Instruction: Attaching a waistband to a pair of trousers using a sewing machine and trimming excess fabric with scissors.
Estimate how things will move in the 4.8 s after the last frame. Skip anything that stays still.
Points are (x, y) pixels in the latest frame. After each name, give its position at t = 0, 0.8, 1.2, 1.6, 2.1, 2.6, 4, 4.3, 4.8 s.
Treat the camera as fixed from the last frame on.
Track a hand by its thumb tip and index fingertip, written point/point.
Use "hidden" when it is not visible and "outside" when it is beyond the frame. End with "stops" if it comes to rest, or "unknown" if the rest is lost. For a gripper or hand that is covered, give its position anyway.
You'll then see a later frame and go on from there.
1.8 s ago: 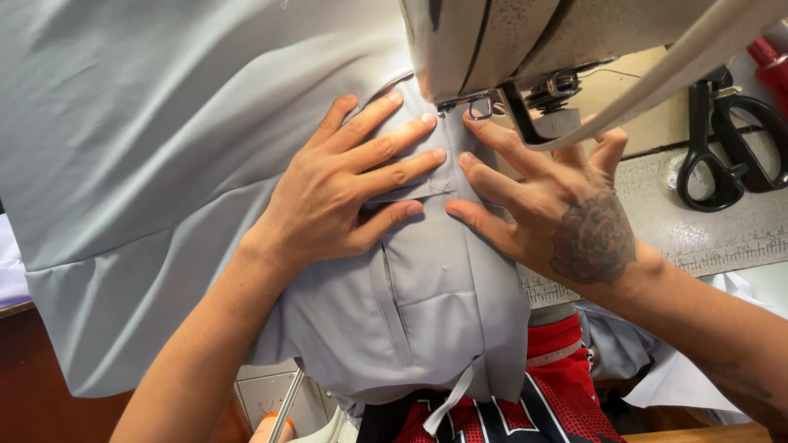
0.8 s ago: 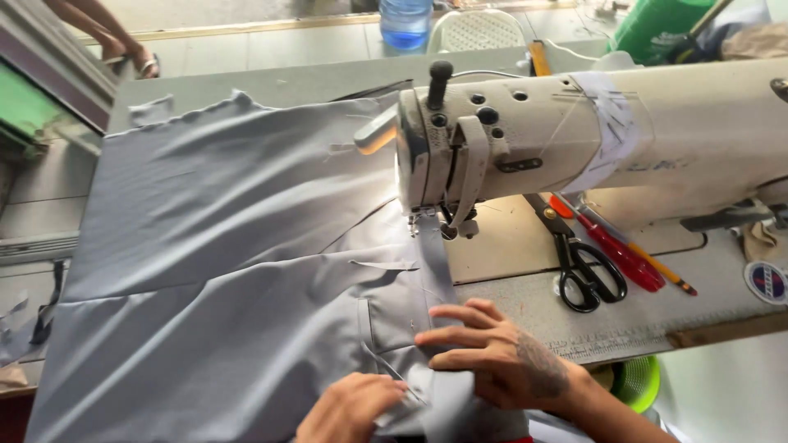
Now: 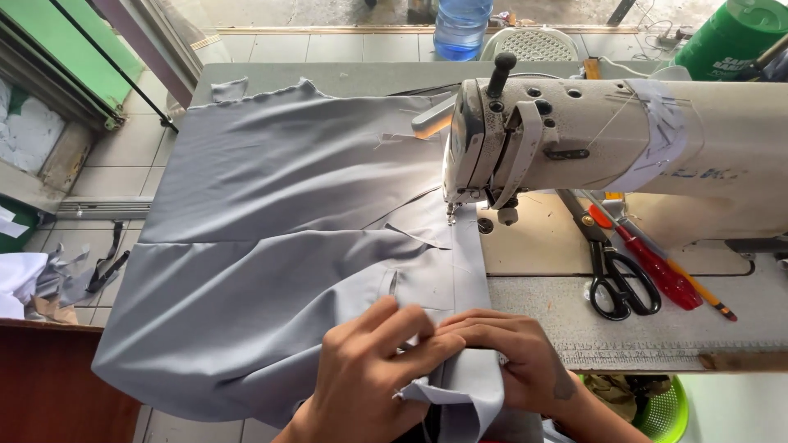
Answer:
light gray trousers: (302, 240) (321, 221) (311, 236) (321, 234) (334, 226) (335, 225) (287, 222) (281, 238) (292, 231)
left hand: (414, 384)/(462, 333) (455, 351)/(464, 341) (458, 386)/(470, 374) (459, 386)/(469, 374) (462, 380)/(472, 368) (459, 392)/(468, 377) (433, 293)/(438, 289) (450, 367)/(445, 259) (429, 322)/(446, 295)
right hand: (462, 356)/(436, 345) (458, 349)/(445, 336) (467, 314)/(461, 315) (456, 322)/(451, 322) (451, 329)/(460, 335) (451, 327)/(464, 308) (466, 311)/(445, 305) (458, 298)/(456, 302) (456, 311)/(448, 301)

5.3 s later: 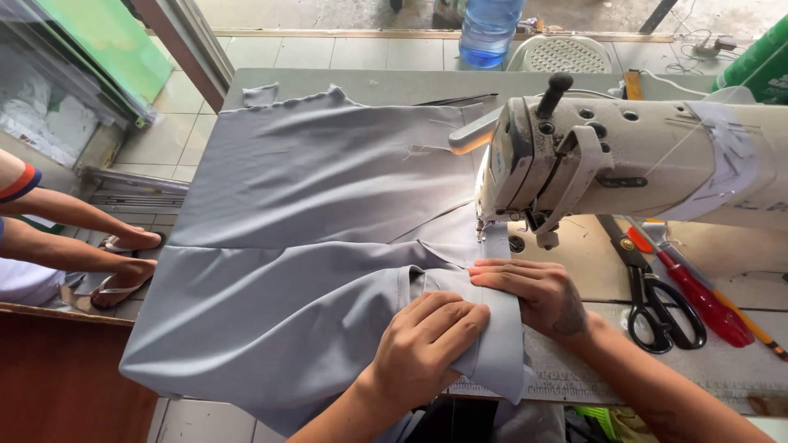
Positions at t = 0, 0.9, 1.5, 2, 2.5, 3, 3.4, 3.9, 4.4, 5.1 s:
light gray trousers: (330, 246) (333, 247) (352, 240) (348, 244) (348, 244) (352, 228) (339, 233) (335, 247) (340, 247) (331, 250)
left hand: (465, 346)/(486, 314) (479, 362)/(487, 355) (479, 284)/(492, 265) (479, 308)/(484, 276) (469, 317)/(482, 289) (465, 284)/(479, 260) (483, 406)/(499, 394) (467, 342)/(484, 336) (486, 337)/(492, 340) (468, 328)/(477, 330)
right hand: (494, 291)/(476, 283) (477, 286)/(476, 288) (476, 287)/(476, 292) (473, 329)/(488, 310) (476, 331)/(487, 312) (477, 294)/(483, 281) (517, 340)/(476, 326) (489, 338)/(471, 333) (496, 336)/(481, 336) (493, 330)/(479, 330)

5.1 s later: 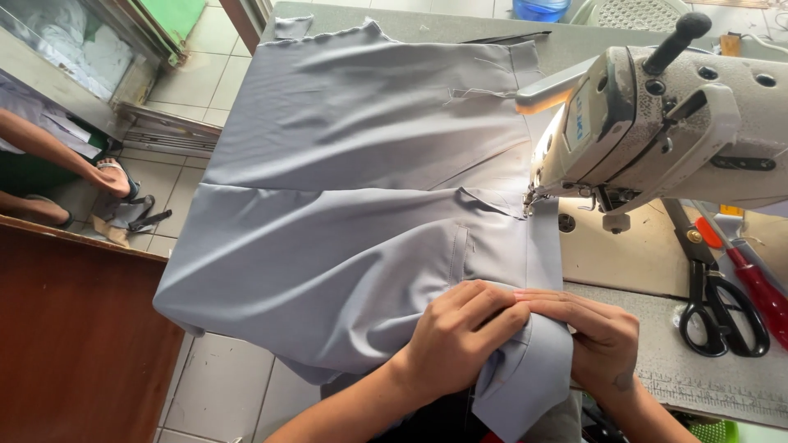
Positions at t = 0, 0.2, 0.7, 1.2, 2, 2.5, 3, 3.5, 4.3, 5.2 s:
light gray trousers: (369, 207) (369, 205) (371, 205) (377, 199) (398, 195) (395, 193) (394, 191) (400, 183) (402, 169) (398, 171)
left hand: (514, 307)/(523, 310) (523, 302)/(519, 315) (524, 321)/(527, 322) (529, 330)/(534, 325) (526, 329)/(533, 322) (468, 392)/(512, 342) (491, 309)/(514, 284) (491, 293)/(517, 269) (499, 250)/(520, 231) (499, 221)/(518, 207)
right hand: (537, 310)/(520, 309) (541, 316)/(522, 309) (589, 266)/(602, 237) (531, 290)/(530, 294) (514, 314)/(561, 328) (518, 312)/(525, 301) (514, 306)/(525, 295) (517, 288)/(527, 280) (522, 250)/(531, 239) unknown

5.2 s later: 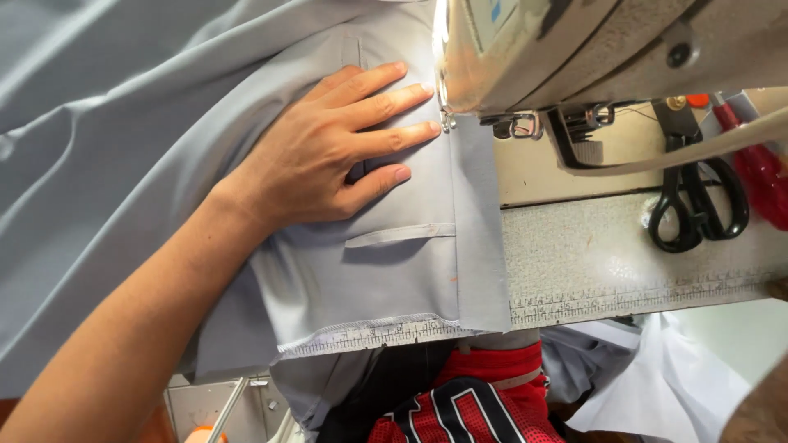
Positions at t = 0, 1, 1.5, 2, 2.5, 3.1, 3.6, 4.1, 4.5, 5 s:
light gray trousers: (215, 135) (200, 143) (137, 128) (37, 198) (67, 270) (128, 192) (98, 189) (137, 209) (206, 207) (230, 214)
left hand: (409, 168)/(433, 138) (412, 183)/(436, 146) (381, 195)/(414, 152) (296, 293)/(257, 236) (351, 385)/(325, 323) (414, 298)/(362, 204) (384, 286)/(326, 195) (423, 274)/(379, 189) (1, 438)/(40, 389) (66, 383)/(15, 392)

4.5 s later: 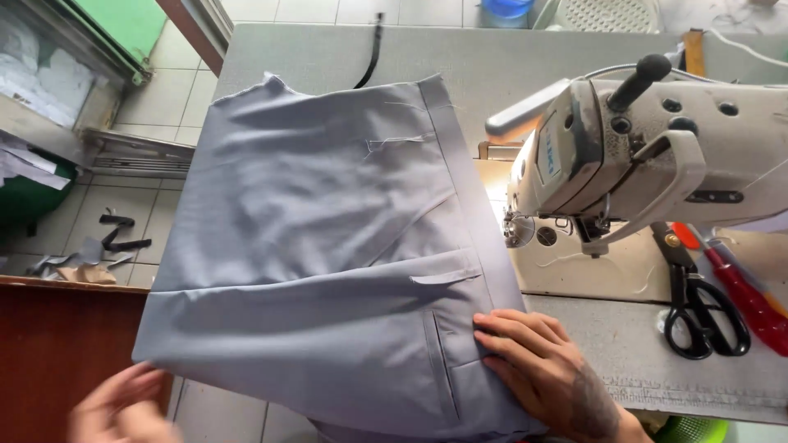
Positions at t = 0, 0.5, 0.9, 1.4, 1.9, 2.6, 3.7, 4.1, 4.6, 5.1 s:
light gray trousers: (332, 258) (326, 275) (352, 265) (393, 234) (367, 250) (358, 271) (368, 272) (377, 265) (382, 258) (395, 256)
black tailor's scissors: (687, 278) (687, 278) (687, 278) (687, 278) (687, 278) (676, 288) (510, 436) (572, 421) (615, 359) (668, 283)
left hand: (122, 403)/(152, 377) (133, 398)/(95, 393) (268, 267)/(269, 229) (422, 228)/(439, 213) (434, 285)/(454, 289) (410, 308)/(444, 287) (415, 300)/(436, 306) (369, 257)/(376, 250) (428, 318)/(435, 305) (475, 309)/(480, 322)
right hand: (489, 364)/(478, 345) (507, 385)/(487, 350) (493, 375)/(473, 337) (532, 287)/(527, 270) (502, 260)/(504, 264) (676, 349)/(702, 316) outside/(519, 435) outside/(583, 415) unknown

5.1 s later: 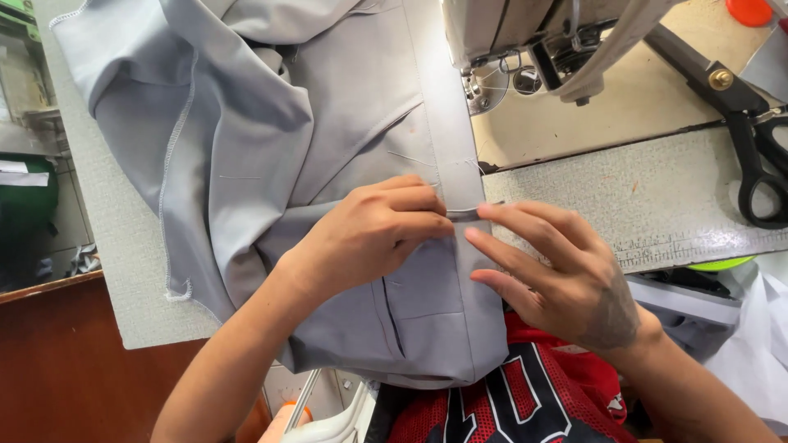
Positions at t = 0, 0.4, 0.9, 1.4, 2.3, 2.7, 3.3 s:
light gray trousers: (308, 185) (307, 192) (306, 189) (305, 185) (290, 177) (293, 154) (308, 149)
left hand: (436, 217)/(444, 232) (336, 186)/(330, 186) (428, 210)/(384, 227) (409, 203)/(387, 213) (426, 173)/(426, 98) (421, 128)/(432, 60) (401, 95)/(392, 40)
right hand: (473, 272)/(472, 234) (460, 261)/(460, 212) (473, 261)/(480, 213) (476, 259)/(481, 209) (464, 231)/(461, 184) (466, 188)/(454, 140) (481, 177)/(475, 113)

